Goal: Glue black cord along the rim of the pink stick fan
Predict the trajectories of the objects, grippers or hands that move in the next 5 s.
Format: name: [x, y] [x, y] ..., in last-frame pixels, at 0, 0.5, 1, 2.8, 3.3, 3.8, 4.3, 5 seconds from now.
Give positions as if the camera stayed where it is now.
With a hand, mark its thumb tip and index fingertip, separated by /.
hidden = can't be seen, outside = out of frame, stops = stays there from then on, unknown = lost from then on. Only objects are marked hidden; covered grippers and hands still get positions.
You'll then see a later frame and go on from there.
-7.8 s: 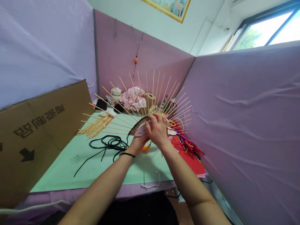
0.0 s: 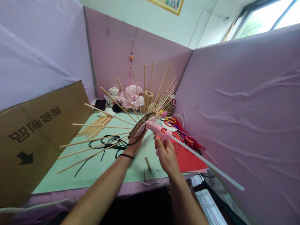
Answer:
pink fan with wooden stick ribs: [142, 125] [141, 125] [141, 124] hidden [137, 121] [139, 122] stops
pink hot glue gun: [159, 131] [163, 131] [166, 131] [170, 141] hidden hidden hidden hidden
black trim cord: [145, 122] [145, 122] [144, 120] [115, 111] [130, 113] [132, 114] stops

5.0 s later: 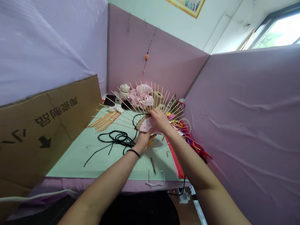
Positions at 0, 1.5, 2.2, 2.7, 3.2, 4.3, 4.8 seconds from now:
black trim cord: [142, 114] [147, 117] [149, 116] [145, 117] stops
left hand: [155, 127]/[151, 121] [156, 129]/[153, 123] [157, 129]/[154, 124] [157, 129]/[154, 123] [157, 130]/[154, 124] [158, 131]/[155, 125] [158, 131]/[156, 127]

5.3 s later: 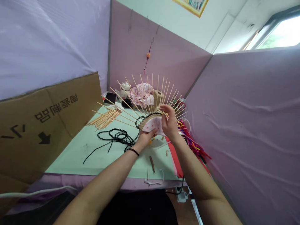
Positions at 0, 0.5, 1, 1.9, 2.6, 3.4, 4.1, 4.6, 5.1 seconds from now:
pink fan with wooden stick ribs: [152, 122] [152, 122] [151, 122] [153, 119] [159, 121] [164, 125] [159, 128] stops
black trim cord: [150, 114] [150, 115] [149, 115] [155, 109] [161, 110] [166, 115] [161, 121] stops
left hand: [157, 129]/[155, 124] [158, 129]/[155, 123] [157, 129]/[155, 123] [153, 125]/[150, 120] [153, 128]/[153, 124] [152, 127]/[155, 119] [149, 125]/[151, 118] [145, 122]/[146, 117] [154, 130]/[157, 122]
right hand: [164, 115]/[161, 107] [162, 118]/[159, 111] [159, 120]/[156, 111] [169, 127]/[170, 125] [163, 135]/[163, 132] [162, 128]/[165, 124] [154, 132]/[157, 125] unknown

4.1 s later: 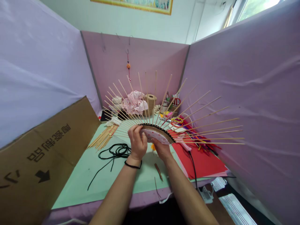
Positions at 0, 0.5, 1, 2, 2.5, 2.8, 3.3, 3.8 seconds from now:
black trim cord: [155, 126] [155, 125] [155, 125] [155, 123] [155, 120] [157, 123] stops
left hand: [143, 133]/[143, 126] [138, 131]/[138, 126] [149, 137]/[149, 128] [143, 134]/[138, 126] [140, 133]/[134, 124] [148, 135]/[144, 125] [146, 135]/[141, 124] [150, 136]/[146, 125]

